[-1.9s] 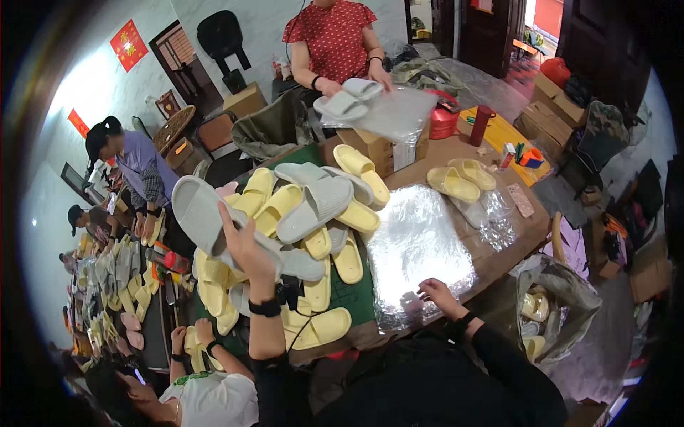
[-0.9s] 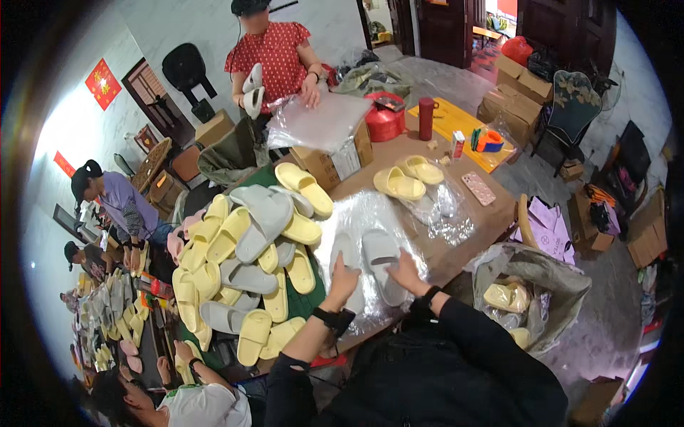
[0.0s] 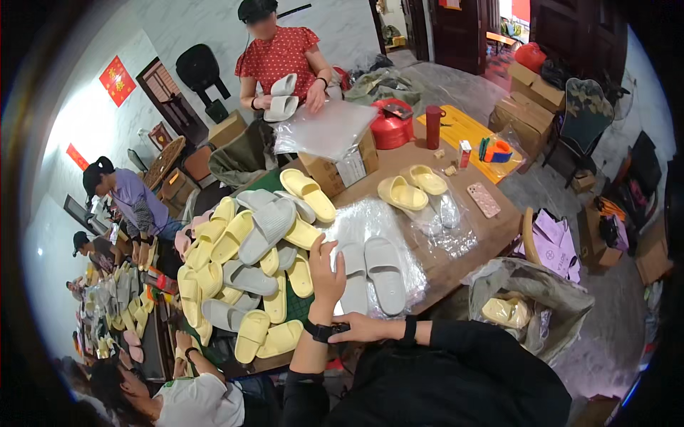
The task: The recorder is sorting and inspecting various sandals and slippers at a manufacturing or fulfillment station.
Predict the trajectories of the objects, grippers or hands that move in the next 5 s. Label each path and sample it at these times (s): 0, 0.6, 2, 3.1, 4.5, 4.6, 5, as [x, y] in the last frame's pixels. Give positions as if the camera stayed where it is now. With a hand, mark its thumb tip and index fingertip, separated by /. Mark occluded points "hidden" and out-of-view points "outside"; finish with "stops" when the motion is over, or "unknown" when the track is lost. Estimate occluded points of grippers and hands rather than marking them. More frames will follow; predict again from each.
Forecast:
left hand: [339, 255]/[335, 243] [383, 317]/[388, 302] [357, 313]/[370, 302] [352, 313]/[364, 306] [310, 259]/[308, 250] [321, 271]/[320, 264] [309, 270]/[311, 260]
right hand: [332, 340]/[326, 330] [345, 265]/[342, 267] [289, 304]/[283, 297] [299, 308]/[280, 301] [297, 316]/[293, 314] [303, 319]/[299, 317] [296, 335]/[289, 325]

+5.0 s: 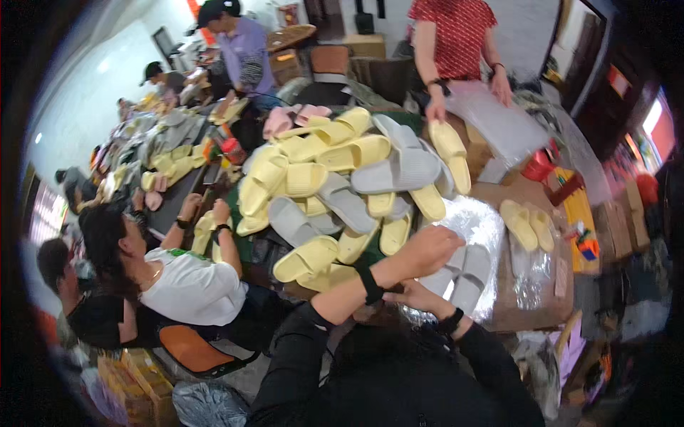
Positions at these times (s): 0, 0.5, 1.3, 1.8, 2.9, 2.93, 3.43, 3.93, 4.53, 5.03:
left hand: [451, 252]/[462, 246] [428, 242]/[434, 234] [456, 309]/[454, 313] [453, 300]/[449, 307] [476, 310]/[469, 323] [474, 309]/[467, 323] [460, 311]/[453, 323] [467, 318]/[465, 317] [465, 334]/[482, 332] [440, 319]/[459, 314]
right hand: [384, 299]/[378, 283] [407, 277]/[409, 272] [359, 356]/[369, 344] [357, 355]/[368, 344] [468, 373]/[470, 340] [479, 387]/[477, 354] outside/[435, 417] [359, 398]/[365, 373] [367, 386]/[378, 368] [398, 340]/[406, 330]

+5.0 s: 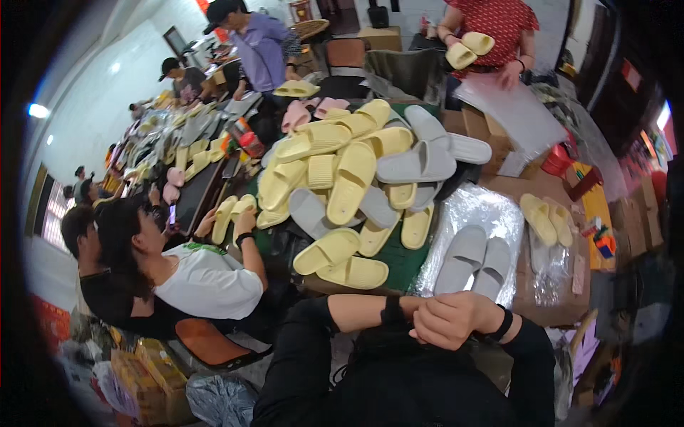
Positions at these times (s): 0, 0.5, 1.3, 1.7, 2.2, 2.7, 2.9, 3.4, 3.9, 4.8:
gray slipper: [492, 269] [492, 269] [492, 269] [492, 269] [492, 269] [492, 269] [492, 269] [492, 269] [492, 269] [507, 257]
left hand: [460, 310]/[478, 304] [471, 305]/[481, 298] [470, 317]/[475, 317] [485, 310]/[485, 312] [478, 291]/[475, 295] [451, 294]/[453, 305] [465, 288]/[470, 289] [474, 306]/[481, 307] [445, 257]/[447, 254] [435, 297]/[447, 284]
right hand: [418, 330]/[426, 320] [421, 303]/[424, 297] [430, 267]/[428, 266] [404, 345]/[406, 336] [400, 330]/[396, 317] [396, 327]/[397, 319] [393, 323]/[397, 317] [420, 362]/[412, 363] [471, 262]/[479, 256] [485, 283]/[487, 278]

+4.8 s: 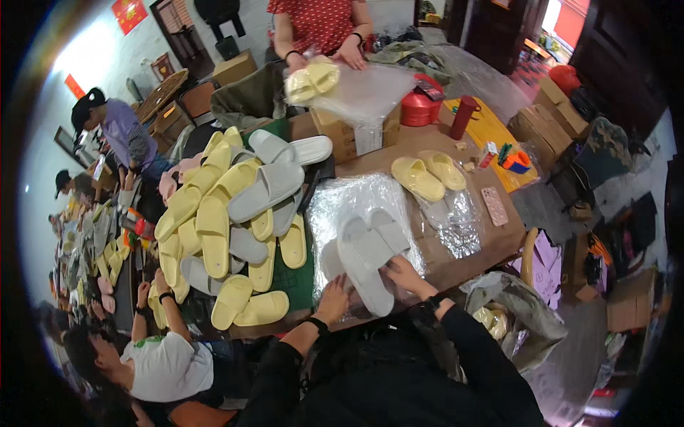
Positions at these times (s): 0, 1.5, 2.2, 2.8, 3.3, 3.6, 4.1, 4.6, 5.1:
gray slipper: [362, 264] [368, 331] [381, 334] [401, 341] [408, 331] [408, 308] [402, 302] [387, 296] [388, 288]
gray slipper: [391, 235] [387, 309] [398, 307] [406, 299] [417, 295] [442, 278] [439, 277] [431, 271] [421, 268]
clear plastic bag: [359, 230] [359, 230] [368, 240] [369, 237] [374, 240] [366, 242] [363, 245] [366, 250] [372, 255]
left hand: [347, 299]/[352, 282] [349, 277]/[356, 274] [353, 274]/[355, 272] [356, 255]/[361, 252] [376, 272]/[378, 261] [385, 286]/[384, 266] [381, 284]/[380, 265] [391, 297]/[398, 278] [365, 290]/[367, 266]
right hand: [384, 268]/[385, 261] [386, 328]/[386, 326] [401, 330]/[400, 330] [425, 336]/[419, 330] [431, 322]/[428, 320] [436, 301]/[434, 299] [423, 309]/[421, 299] [409, 295]/[412, 293] [403, 295]/[407, 290]

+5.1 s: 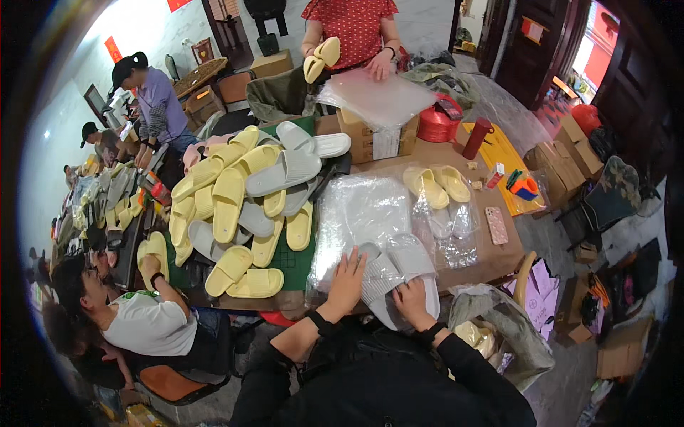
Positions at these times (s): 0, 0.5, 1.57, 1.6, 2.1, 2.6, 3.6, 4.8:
gray slipper: [381, 284] [364, 255] [354, 248] [354, 248] [353, 254] [348, 246] [334, 247] [351, 249]
gray slipper: [416, 271] [407, 252] [384, 252] [384, 252] [386, 255] [380, 239] [363, 232] [391, 240]
clear plastic bag: [370, 243] [381, 241] [367, 238] [366, 239] [367, 242] [365, 239] [352, 243] [375, 254]
left hand: [358, 279]/[364, 255] [382, 305]/[399, 287] [348, 305]/[341, 301] [349, 306]/[340, 304] [340, 308]/[338, 306] [343, 299]/[344, 295] [346, 304]/[349, 299] [375, 295]/[381, 286]
right hand: [394, 292]/[399, 288] [383, 274]/[388, 268] [373, 302]/[375, 301] [376, 301]/[378, 302] [377, 302]/[380, 304] [376, 297]/[381, 284] [369, 282]/[376, 269] [393, 261]/[397, 252]

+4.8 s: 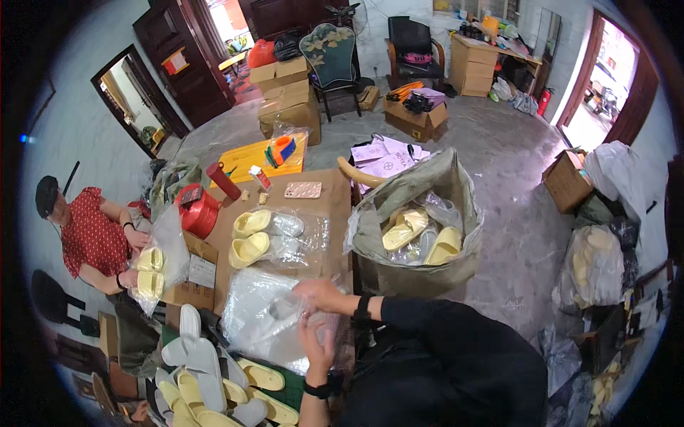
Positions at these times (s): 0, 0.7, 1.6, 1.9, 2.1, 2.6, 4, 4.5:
gray slipper: [283, 339] [409, 195] hidden hidden hidden hidden hidden hidden
gray slipper: [283, 301] [415, 181] hidden hidden hidden hidden hidden hidden
clear plastic bag: [291, 320] [416, 189] hidden hidden hidden hidden hidden hidden
bagged pair of yellow slippers: [267, 237] [267, 237] [267, 237] [267, 237] [267, 237] [267, 237] [292, 228] [406, 150]
left hand: [328, 329]/[321, 322] [388, 278]/[395, 249] [377, 294]/[377, 291] [375, 288]/[375, 284] [374, 294]/[375, 293] [370, 287]/[364, 284] [375, 297]/[375, 294] [378, 273]/[377, 264]
right hand: [301, 305]/[294, 299] [448, 188]/[446, 184] [302, 216]/[307, 203] [301, 207]/[300, 204] [269, 232]/[270, 230] [266, 245]/[263, 242] [317, 184]/[312, 187] [462, 128]/[443, 126]

